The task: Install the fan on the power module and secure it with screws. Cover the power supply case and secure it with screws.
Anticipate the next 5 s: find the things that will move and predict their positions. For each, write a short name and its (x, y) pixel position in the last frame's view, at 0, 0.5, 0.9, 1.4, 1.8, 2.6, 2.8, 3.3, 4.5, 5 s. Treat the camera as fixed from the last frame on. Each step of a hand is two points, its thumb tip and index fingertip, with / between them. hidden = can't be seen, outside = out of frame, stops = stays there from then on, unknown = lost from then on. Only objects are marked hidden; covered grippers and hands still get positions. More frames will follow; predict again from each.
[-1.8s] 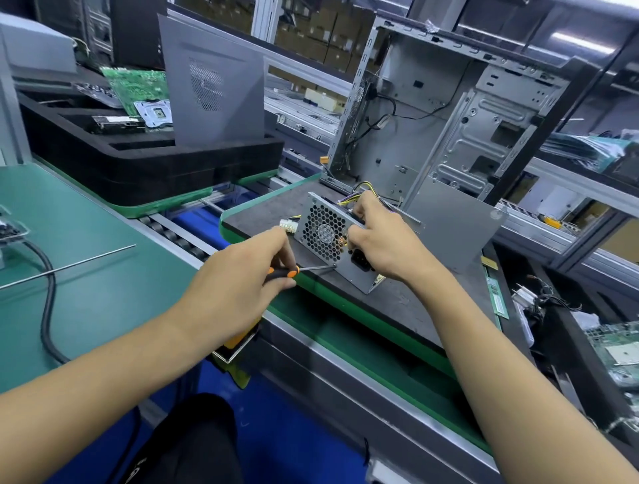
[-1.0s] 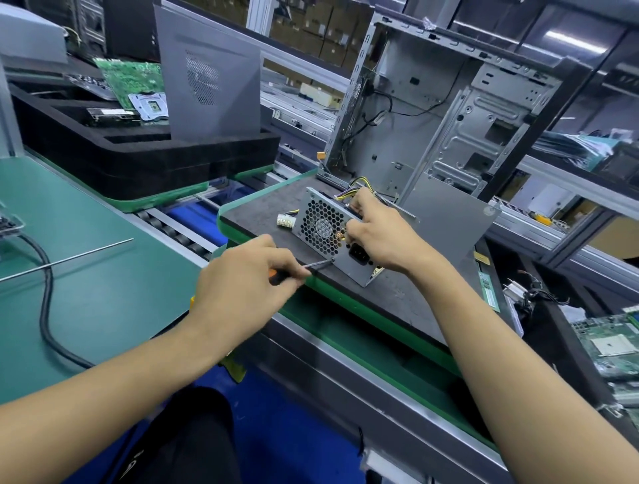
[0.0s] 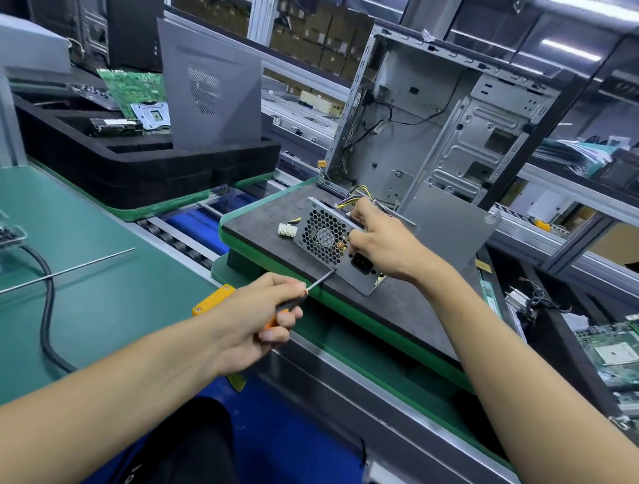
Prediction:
orange and black screwdriver: (298, 297) (326, 274) (306, 286) (317, 278) (314, 282) (312, 158) (333, 178) (344, 185) stops
power supply unit with fan and cables: (339, 242) (340, 242) (342, 243) (341, 243) (343, 243) (356, 245) (356, 245) (356, 245) (356, 245) (344, 247)
grey metal power supply cover: (449, 228) (449, 228) (449, 228) (449, 228) (449, 228) (449, 228) (444, 229) (451, 228) (437, 238) (437, 238)
left hand: (305, 290)/(300, 290) (308, 326)/(314, 311) (309, 283)/(314, 273) (307, 288)/(319, 274) (300, 300)/(345, 315) (297, 170)/(307, 158) (318, 191)/(331, 181) (361, 161)/(356, 174) (427, 101)/(415, 154) (371, 202)/(365, 204)
right hand: (352, 236)/(357, 227) (353, 237)/(358, 227) (354, 236)/(359, 228) (357, 236)/(362, 228) (355, 237)/(354, 227) (433, 190)/(435, 184) (450, 224)/(460, 202) (473, 209)/(476, 208) (415, 170)/(407, 181) (415, 165)/(414, 177)

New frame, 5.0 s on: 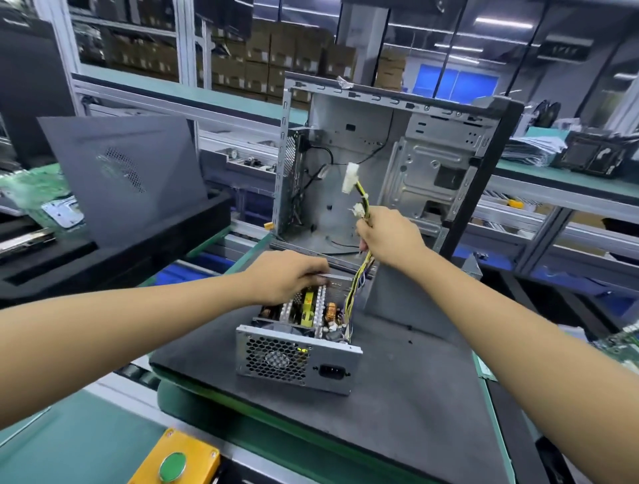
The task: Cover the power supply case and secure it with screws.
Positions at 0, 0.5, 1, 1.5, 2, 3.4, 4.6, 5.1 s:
grey metal power supply cover: (409, 304) (409, 304) (409, 304) (409, 304) (409, 304) (388, 213) (303, 241) (305, 253)
left hand: (325, 276)/(320, 277) (325, 277)/(319, 279) (323, 274)/(317, 272) (323, 274)/(326, 268) (328, 282)/(321, 277) (338, 162)/(339, 179) (268, 222)/(268, 247) (268, 238)/(274, 257)
right hand: (364, 223)/(366, 236) (352, 249)/(354, 246) (346, 248)/(354, 252) (298, 251)/(306, 250) (308, 237)/(312, 241) (404, 189)/(392, 168) (342, 245)/(346, 247) (347, 257)/(350, 253)

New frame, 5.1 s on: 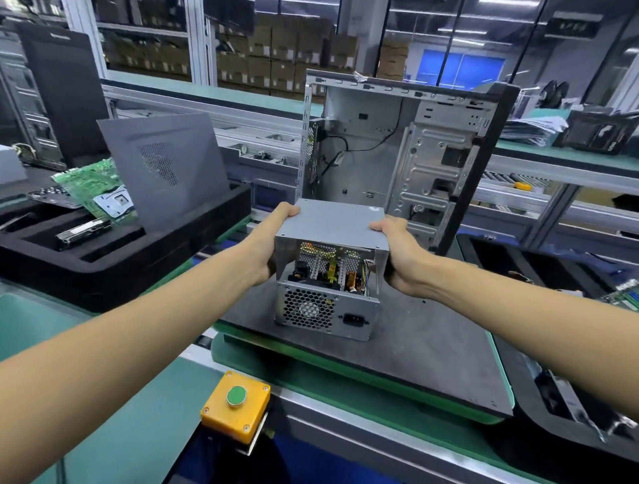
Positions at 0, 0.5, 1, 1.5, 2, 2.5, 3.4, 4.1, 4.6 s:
grey metal power supply cover: (332, 225) (334, 231) (334, 230) (332, 234) (334, 233) (336, 239) (336, 266) stops
left hand: (302, 212)/(306, 229) (302, 216)/(306, 233) (306, 215)/(308, 233) (301, 217)/(303, 232) (308, 221)/(307, 238) (312, 227)/(309, 241) (314, 250)/(310, 264) (317, 248)/(317, 261) (315, 250)/(313, 272)
right hand: (368, 227)/(369, 225) (371, 235)/(371, 228) (372, 232)/(381, 233) (370, 234)/(381, 237) (373, 235)/(379, 232) (373, 242)/(381, 237) (365, 266)/(382, 264) (368, 272)/(382, 279) (365, 271)/(380, 280)

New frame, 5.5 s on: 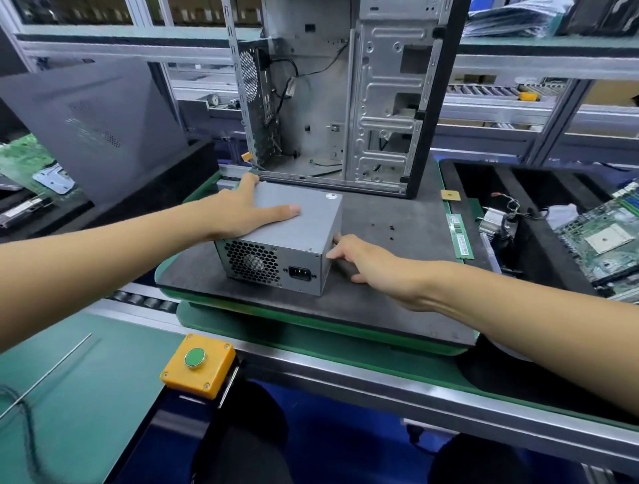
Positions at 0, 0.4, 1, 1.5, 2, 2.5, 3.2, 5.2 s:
power supply unit with fan and cables: (280, 254) (273, 254) (275, 256) (319, 244) (316, 242) (311, 242) (303, 240) (300, 209)
grey metal power supply cover: (290, 220) (288, 220) (286, 221) (315, 211) (313, 210) (312, 211) (307, 220) (299, 233)
left hand: (297, 203)/(261, 180) (291, 209)/(262, 183) (286, 204)/(266, 227) (257, 268)/(256, 187) (277, 258)/(281, 200) (272, 245)/(282, 197) (263, 231)/(274, 191) (272, 215)/(261, 194)
right hand: (329, 244)/(320, 246) (343, 241)/(343, 230) (309, 240)/(305, 248) (352, 210)/(349, 216) (330, 203)/(336, 215) (322, 202)/(327, 184) (295, 205)/(274, 187) (343, 178)/(355, 172)

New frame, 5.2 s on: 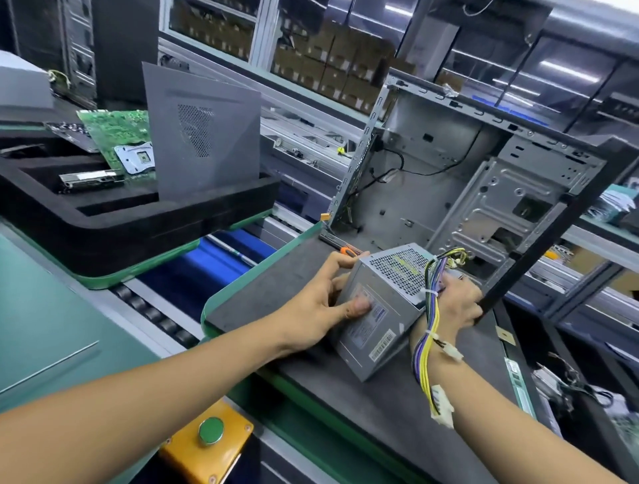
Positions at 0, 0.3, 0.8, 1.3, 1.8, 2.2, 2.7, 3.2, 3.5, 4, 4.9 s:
power supply unit with fan and cables: (391, 304) (387, 309) (375, 316) (370, 318) (400, 302) (391, 301) (390, 303) (389, 303) (387, 303) (365, 321) (354, 336)
grey metal power supply cover: (371, 324) (370, 329) (362, 330) (361, 329) (391, 324) (393, 326) (393, 327) (388, 324) (386, 326) (367, 293) (364, 308)
left hand: (367, 301)/(363, 275) (385, 269)/(393, 250) (372, 272)/(378, 256) (371, 274)/(375, 255) (445, 384)/(364, 262) (372, 322)/(342, 249) (381, 278)/(346, 243) (374, 269)/(344, 243) (369, 275)/(343, 248) (365, 237)/(369, 271) (371, 264)/(378, 259)
right hand: (431, 285)/(440, 281) (395, 274)/(401, 230) (371, 298)/(374, 270) (368, 289)/(361, 261) (435, 248)/(399, 245) (457, 261)/(422, 244) (417, 310)/(413, 276) (413, 307)/(417, 276) (408, 323)/(410, 287) (408, 285)/(394, 291) (411, 271)/(416, 273)

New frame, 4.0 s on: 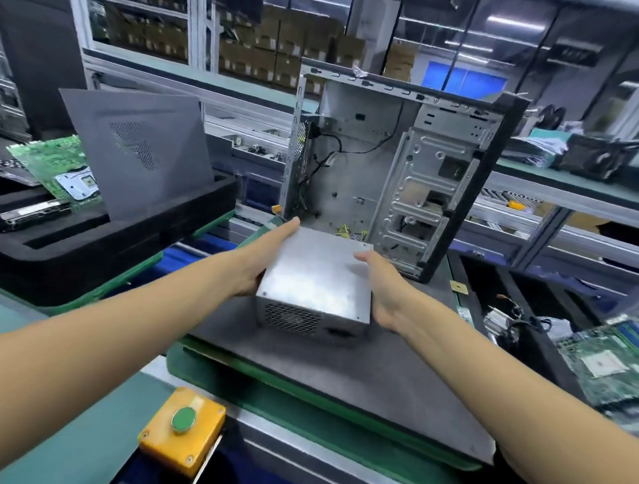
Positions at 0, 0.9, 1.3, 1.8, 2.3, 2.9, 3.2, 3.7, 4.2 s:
orange and black screwdriver: (233, 235) (233, 235) (366, 225) (437, 167) outside outside outside outside outside
power supply unit with fan and cables: (316, 297) (309, 312) stops
grey metal power supply cover: (318, 272) (319, 285) stops
small black screw: hidden hidden hidden hidden hidden (392, 304) (397, 284) (373, 228) (366, 233)
left hand: (303, 222)/(315, 252) (327, 245)/(334, 239) (326, 251)/(333, 246) (362, 201)/(364, 195) (407, 229)/(432, 195) (383, 307)/(391, 297) (391, 288)/(400, 282) (375, 231)/(374, 228) (365, 239)/(366, 238)
right hand: (349, 258)/(341, 265) (361, 245)/(366, 246) (354, 249)/(360, 254) (382, 212)/(388, 191) (404, 229)/(414, 230) (444, 235)/(448, 244) (446, 229)/(448, 241) (415, 185)/(420, 195) (403, 185)/(410, 193)

